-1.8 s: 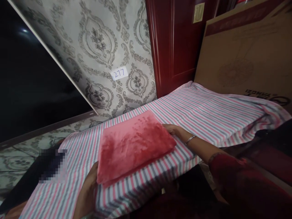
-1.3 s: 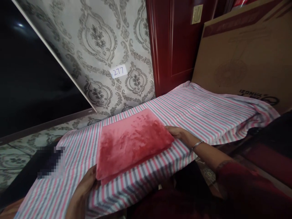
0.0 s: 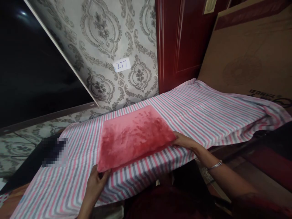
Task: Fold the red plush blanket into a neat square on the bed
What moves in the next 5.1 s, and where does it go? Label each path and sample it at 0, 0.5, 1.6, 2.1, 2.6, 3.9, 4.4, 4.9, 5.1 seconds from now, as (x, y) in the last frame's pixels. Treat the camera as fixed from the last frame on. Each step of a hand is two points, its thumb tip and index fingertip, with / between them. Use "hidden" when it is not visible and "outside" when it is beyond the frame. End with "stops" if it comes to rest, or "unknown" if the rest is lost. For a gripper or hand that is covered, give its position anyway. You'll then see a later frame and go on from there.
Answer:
left hand: (110, 169)/(105, 168) (107, 161)/(107, 165) (106, 160)/(106, 161) (100, 157)/(98, 155) (122, 145)/(116, 136) (122, 125)/(116, 122) (121, 123)/(115, 119) (128, 137)/(121, 129) unknown
right hand: (170, 144)/(167, 141) (170, 140)/(171, 141) (166, 145)/(166, 126) (176, 130)/(170, 122) (150, 132)/(149, 123) (142, 116)/(142, 114) (138, 116)/(139, 112) (137, 130)/(136, 121) (137, 129)/(136, 121)

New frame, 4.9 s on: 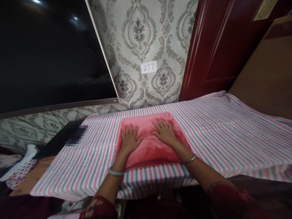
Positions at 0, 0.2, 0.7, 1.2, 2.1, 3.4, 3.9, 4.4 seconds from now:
folded red plush blanket: (151, 140) (151, 140) (151, 140) (151, 140) (151, 140) (151, 140) (153, 146) (149, 131)
right hand: (153, 132)/(153, 123) (153, 131)/(153, 123) (181, 161)/(175, 146) (187, 152)/(177, 141) (168, 105)/(167, 102) (164, 118)/(168, 113) (167, 116)/(170, 116) (172, 101)/(173, 96)

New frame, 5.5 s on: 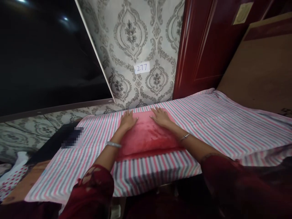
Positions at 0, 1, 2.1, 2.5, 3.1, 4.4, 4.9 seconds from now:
folded red plush blanket: (148, 134) (148, 134) (148, 134) (148, 134) (148, 134) (147, 132) (149, 120)
left hand: (137, 117)/(132, 111) (134, 119)/(129, 117) (140, 133)/(136, 125) (132, 141)/(128, 132) (125, 159)/(122, 146) (118, 157)/(122, 147) (103, 123)/(101, 117)
right hand: (150, 115)/(151, 108) (152, 117)/(153, 113) (156, 131)/(155, 123) (164, 137)/(163, 129) (176, 149)/(176, 135) (181, 148)/(173, 135) (191, 113)/(189, 104)

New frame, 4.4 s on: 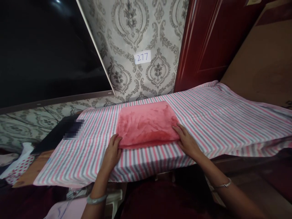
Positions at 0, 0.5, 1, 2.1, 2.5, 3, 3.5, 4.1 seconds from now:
folded red plush blanket: (147, 124) (149, 112) (150, 138) (152, 141) (151, 141) (149, 142) (148, 141) (150, 140)
left hand: (118, 148)/(122, 138) (102, 114)/(100, 109) (113, 102)/(115, 103) (124, 120)/(124, 117) (122, 116)/(121, 119) (125, 119)/(123, 120) (122, 116)/(121, 115) (120, 115)/(121, 113)
right hand: (180, 140)/(172, 127) (191, 105)/(190, 95) (169, 100)/(168, 101) (163, 113)/(161, 109) (167, 110)/(166, 111) (165, 110)/(164, 110) stops

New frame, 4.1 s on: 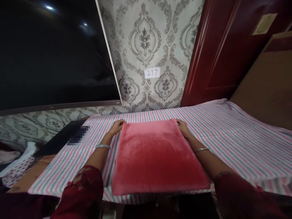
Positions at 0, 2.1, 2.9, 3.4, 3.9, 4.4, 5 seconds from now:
folded red plush blanket: (155, 156) (153, 156) (153, 156) (153, 156) (153, 157) (154, 157) (158, 109)
left hand: (127, 125)/(127, 122) (125, 158)/(119, 163) (142, 138)/(137, 127) (137, 138)/(133, 130) (128, 128)/(124, 126) (131, 127)/(131, 129) (115, 106)/(108, 89)
right hand: (172, 124)/(170, 123) (191, 159)/(188, 157) (163, 127)/(164, 117) (163, 129)/(163, 124) (170, 125)/(175, 120) (169, 124)/(170, 125) (189, 102)/(194, 92)

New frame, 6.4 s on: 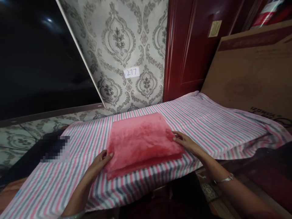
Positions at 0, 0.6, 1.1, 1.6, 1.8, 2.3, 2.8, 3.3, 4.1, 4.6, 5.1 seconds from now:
left hand: (114, 153)/(113, 153) (117, 123)/(114, 129) (116, 123)/(116, 125) (115, 122)/(116, 125) (116, 123)/(115, 126) (118, 124)/(117, 124) (115, 142)/(110, 139) (120, 152)/(116, 145) (114, 156)/(105, 148) (112, 158)/(105, 152) (114, 160)/(106, 147)
right hand: (173, 137)/(170, 132) (158, 116)/(157, 116) (156, 115)/(155, 114) (158, 115)/(158, 115) (159, 114)/(159, 114) (158, 115)/(157, 114) (174, 126)/(170, 124) (171, 140)/(172, 132) (174, 142)/(174, 133) (176, 150)/(175, 139) (175, 148)/(174, 135)

